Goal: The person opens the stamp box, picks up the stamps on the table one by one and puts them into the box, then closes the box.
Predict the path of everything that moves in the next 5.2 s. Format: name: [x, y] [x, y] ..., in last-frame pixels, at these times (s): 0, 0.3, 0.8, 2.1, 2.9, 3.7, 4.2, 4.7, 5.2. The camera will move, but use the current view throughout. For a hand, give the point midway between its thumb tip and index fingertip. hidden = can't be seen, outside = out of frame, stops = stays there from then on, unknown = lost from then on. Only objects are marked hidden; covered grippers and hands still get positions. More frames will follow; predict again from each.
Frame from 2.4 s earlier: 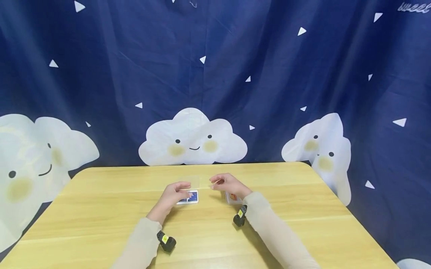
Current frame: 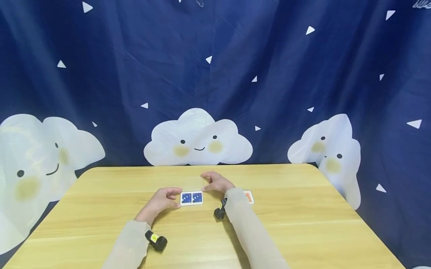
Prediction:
right hand: [199, 183] [199, 184] [200, 185] [201, 185] [202, 190] [201, 197] stops

